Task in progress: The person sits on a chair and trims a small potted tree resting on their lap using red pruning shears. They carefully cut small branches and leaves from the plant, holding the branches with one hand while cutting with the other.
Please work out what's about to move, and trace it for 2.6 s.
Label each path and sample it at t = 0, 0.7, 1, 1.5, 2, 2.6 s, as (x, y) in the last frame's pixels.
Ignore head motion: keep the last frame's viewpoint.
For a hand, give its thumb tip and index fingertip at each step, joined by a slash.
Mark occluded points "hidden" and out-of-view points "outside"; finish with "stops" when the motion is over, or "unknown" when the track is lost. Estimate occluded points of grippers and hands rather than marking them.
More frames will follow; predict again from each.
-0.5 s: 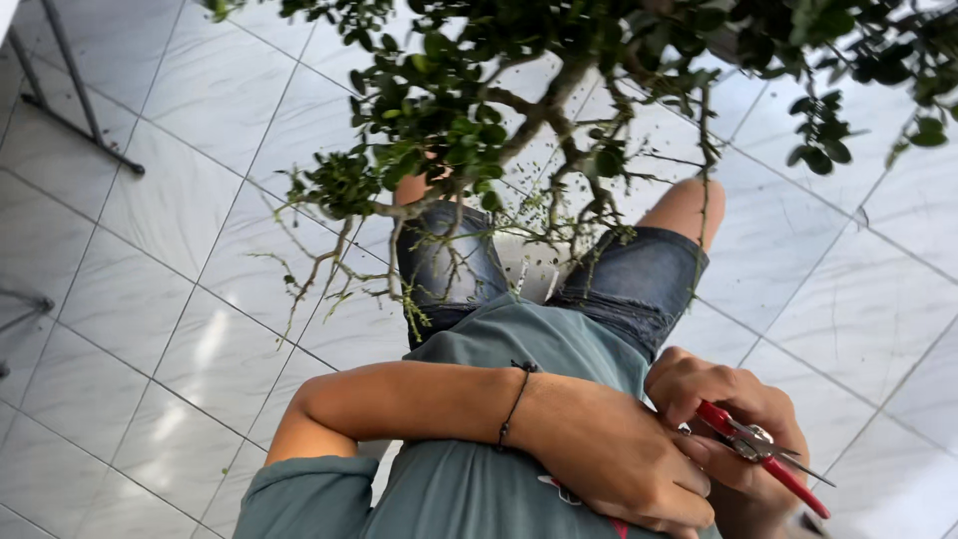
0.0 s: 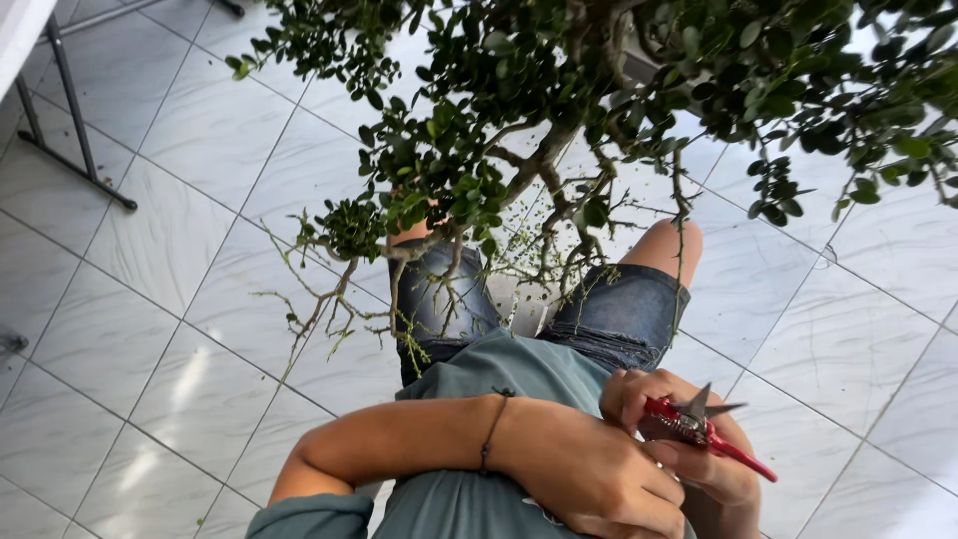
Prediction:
red pruning shears: (690, 425) (763, 264) (742, 241) (741, 268) (721, 275) (735, 284)
left hand: (653, 538)/(661, 534) (593, 251)/(563, 217) (578, 241)/(566, 218) (571, 239)/(566, 218) (571, 237)/(563, 220) (576, 233)/(574, 207)
right hand: (659, 450)/(631, 427) (792, 322)/(777, 226) (777, 286)/(762, 217) (773, 316)/(777, 252) (749, 321)/(750, 273) (758, 318)/(751, 285)

